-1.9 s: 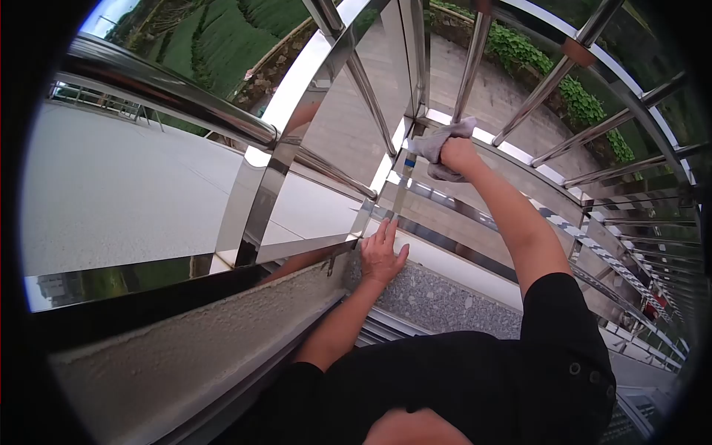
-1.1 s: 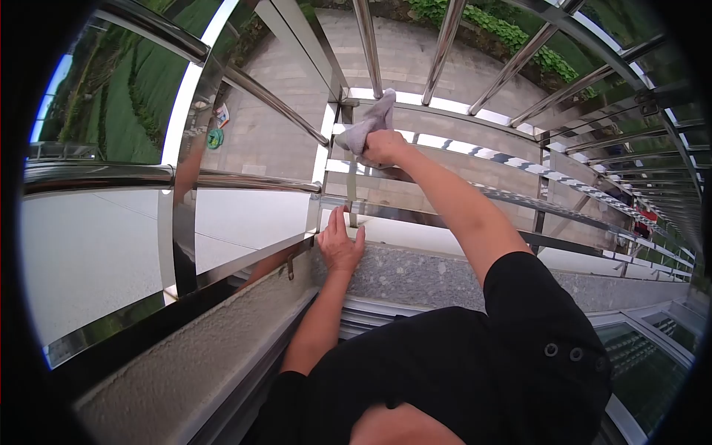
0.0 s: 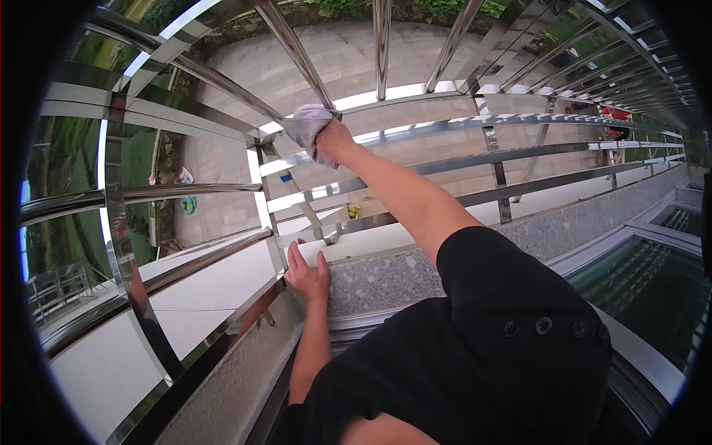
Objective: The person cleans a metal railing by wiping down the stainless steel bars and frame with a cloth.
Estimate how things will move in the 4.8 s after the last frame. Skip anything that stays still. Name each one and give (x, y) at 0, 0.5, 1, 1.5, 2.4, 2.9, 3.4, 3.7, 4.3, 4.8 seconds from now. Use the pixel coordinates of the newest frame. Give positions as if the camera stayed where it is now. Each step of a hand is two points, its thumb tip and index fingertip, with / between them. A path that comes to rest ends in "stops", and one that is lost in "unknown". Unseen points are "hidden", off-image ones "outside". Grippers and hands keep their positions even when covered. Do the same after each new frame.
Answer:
gray-lilac cleaning cloth: (309, 129) (453, 132) (475, 111) (446, 110) (426, 110) (371, 121) (433, 110) (429, 111) (436, 109) (372, 122)
left hand: (319, 255)/(293, 243) (318, 252)/(293, 241) (325, 187)/(304, 180) (324, 187)/(304, 182) (325, 185)/(306, 178) (324, 185)/(305, 180) (325, 186)/(302, 183) (324, 186)/(301, 183) (327, 184)/(304, 181) (327, 183)/(306, 180)
right hand: (312, 136)/(306, 125) (498, 114)/(478, 104) (464, 96)/(452, 100) (473, 91)/(462, 84) (429, 99)/(429, 97) (393, 110)/(391, 103) (440, 94)/(441, 88) (420, 95)/(419, 93) (440, 94)/(440, 91) (379, 111)/(377, 108)

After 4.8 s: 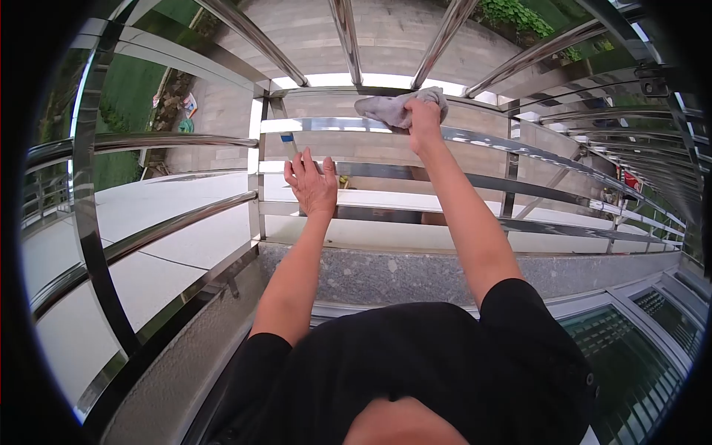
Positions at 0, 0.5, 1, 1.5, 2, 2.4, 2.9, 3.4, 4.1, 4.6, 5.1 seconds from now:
gray-lilac cleaning cloth: (397, 109) (442, 140) (431, 186) (453, 209) (476, 154) (425, 58) (424, 79) (408, 76) (404, 75) (450, 91) (413, 71)
left hand: (329, 160)/(308, 150) (330, 161)/(308, 151) (404, 196)/(401, 178) (465, 274)/(472, 270) (395, 205)/(392, 189) (328, 141)/(324, 136) (330, 142)/(326, 144) stops
right hand: (410, 100)/(407, 95) (500, 142)/(465, 117) (438, 206)/(430, 186) (440, 190)/(452, 167) (460, 141)/(467, 115) (410, 44)/(405, 36) (409, 70)/(404, 73) (378, 76)/(373, 80) (381, 95)/(381, 101) (415, 92)/(416, 92) (435, 81)/(439, 77)

